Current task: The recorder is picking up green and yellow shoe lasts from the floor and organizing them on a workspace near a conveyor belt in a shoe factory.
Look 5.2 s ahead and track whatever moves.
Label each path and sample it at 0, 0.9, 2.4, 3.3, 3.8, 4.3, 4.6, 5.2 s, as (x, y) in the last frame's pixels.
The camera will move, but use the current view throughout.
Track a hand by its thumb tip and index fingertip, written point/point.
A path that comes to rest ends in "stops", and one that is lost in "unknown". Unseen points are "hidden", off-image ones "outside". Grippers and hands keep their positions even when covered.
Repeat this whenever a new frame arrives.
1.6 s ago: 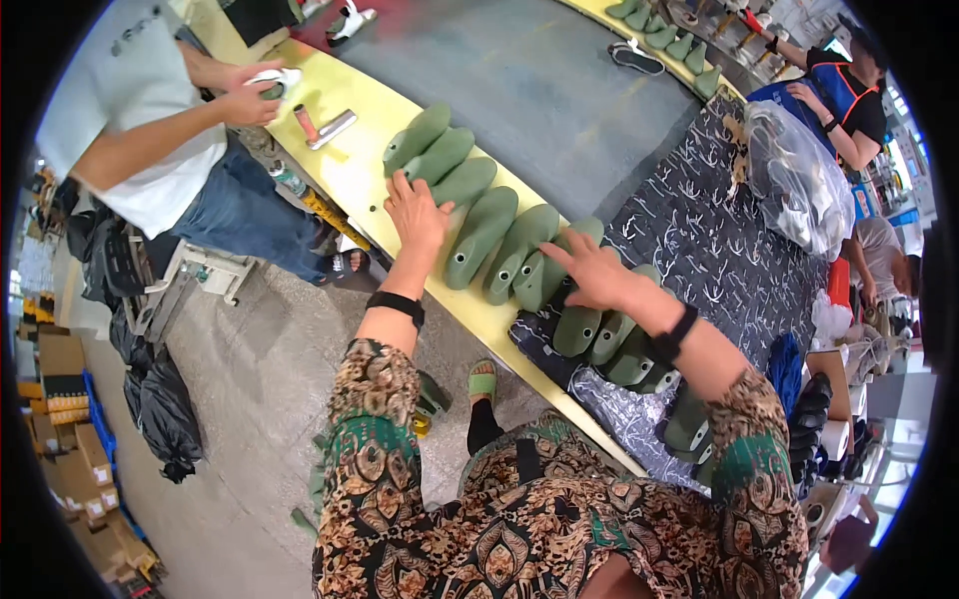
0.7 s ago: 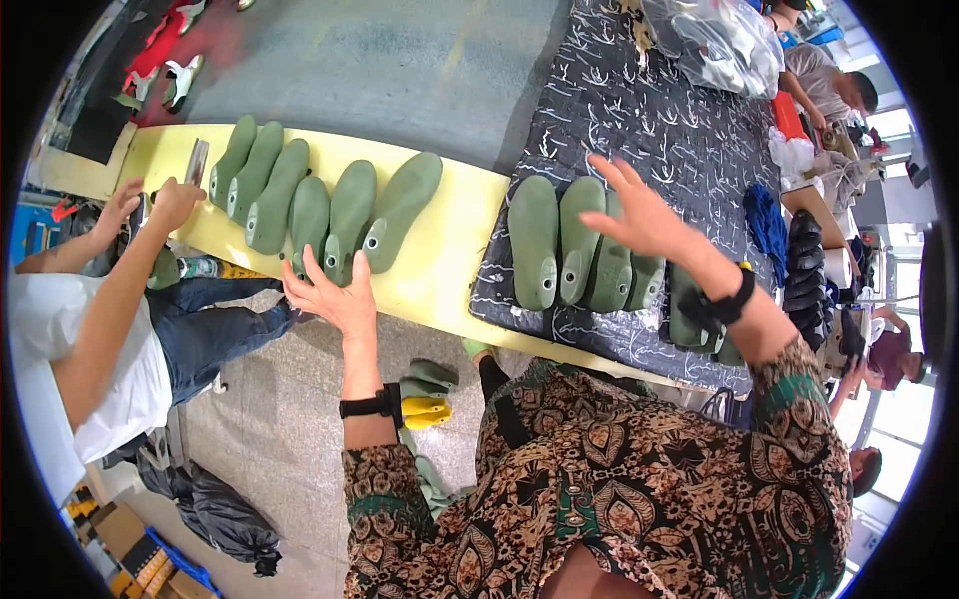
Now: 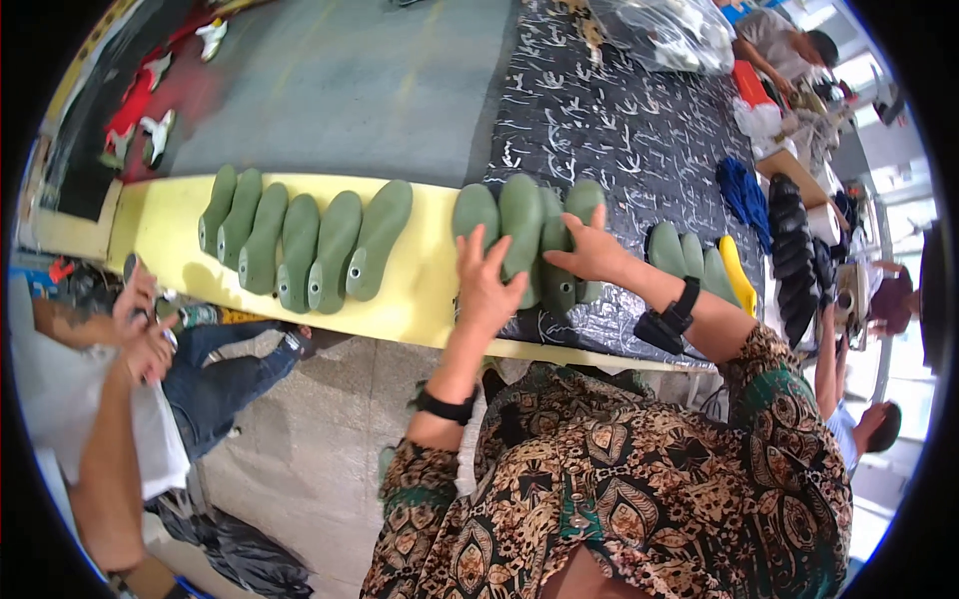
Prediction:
green high-ankle shoe last: hidden hidden (405, 484) (405, 484) (405, 484) (408, 463) (418, 456) (424, 455)
set of four green shoe lasts: (532, 240) (454, 231) stops
pair of green shoe lasts: (677, 258) (695, 265) (619, 199) stops
left hand: (520, 275)/(504, 239) (493, 309)/(471, 282) (533, 513)/(506, 517) (462, 469)/(458, 468) (443, 455)/(442, 459) (438, 468)/(427, 470) (430, 457)/(427, 464) (440, 466)/(430, 466)
right hand: (547, 257)/(570, 217) (660, 281)/(662, 248) (534, 437)/(519, 431) (443, 446)/(431, 449) (427, 459)/(423, 462) (405, 464)/(410, 454) (415, 455)/(424, 448) (426, 448)/(417, 444)

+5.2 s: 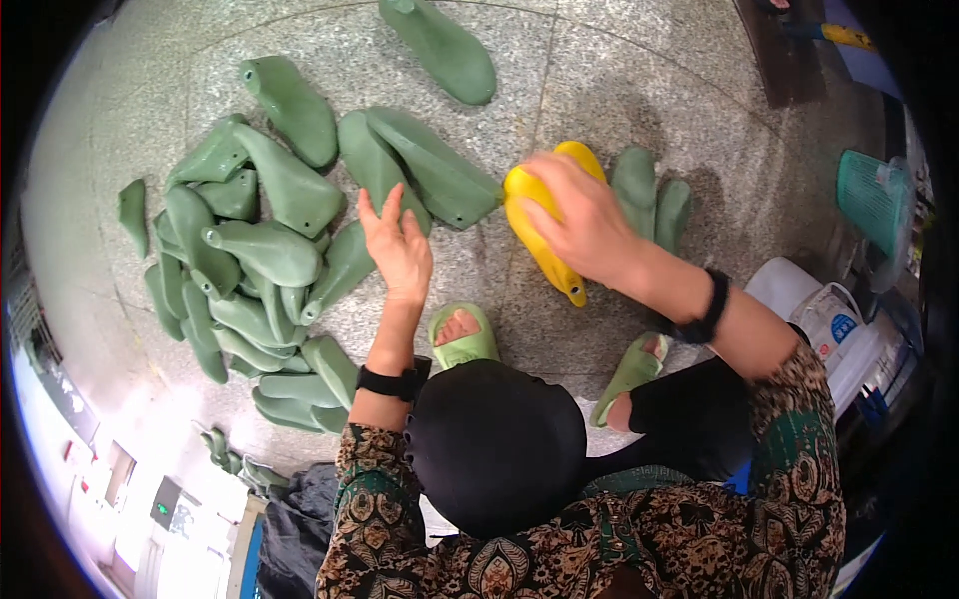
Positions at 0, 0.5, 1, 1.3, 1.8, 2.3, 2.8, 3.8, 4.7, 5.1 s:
pair of yellow shoe lasts: (551, 213) (551, 213) (551, 213) (558, 211) (551, 198) (639, 355) hidden (816, 570) hidden hidden
green shoe last: (375, 165) (380, 164) (394, 170) (390, 172) (397, 171) (395, 285) outside outside hidden hidden
green high-ankle shoe last: (435, 168) (440, 159) (448, 174) (445, 173) (451, 178) (477, 302) outside hidden hidden hidden
left hand: (408, 218)/(401, 190) (452, 195)/(417, 198) (449, 228)/(418, 226) (455, 233)/(420, 221) (452, 231)/(401, 218) (449, 317)/(409, 308) outside outside/(792, 594) outside outside
right hand: (528, 202)/(538, 173) (453, 145)/(462, 154) (560, 230)/(584, 201) (546, 286)/(582, 261) (553, 267)/(564, 251) (620, 404)/(631, 378) outside (806, 561)/(804, 559) unknown

